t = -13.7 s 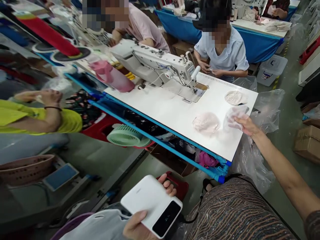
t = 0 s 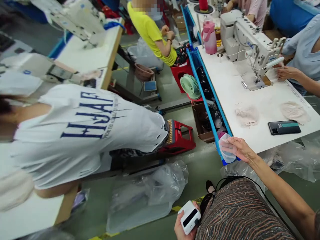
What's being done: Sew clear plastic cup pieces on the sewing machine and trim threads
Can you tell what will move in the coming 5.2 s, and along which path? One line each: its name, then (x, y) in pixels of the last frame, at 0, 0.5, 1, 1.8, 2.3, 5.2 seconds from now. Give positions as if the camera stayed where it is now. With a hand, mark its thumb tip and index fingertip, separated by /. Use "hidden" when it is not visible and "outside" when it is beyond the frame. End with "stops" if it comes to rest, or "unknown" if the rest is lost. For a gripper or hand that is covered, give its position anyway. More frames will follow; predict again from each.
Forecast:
translucent cup piece: (227, 148) (182, 188) outside outside (189, 224) hidden
right hand: (228, 139)/(228, 141) (174, 191)/(184, 177) outside outside (198, 220)/outside unknown

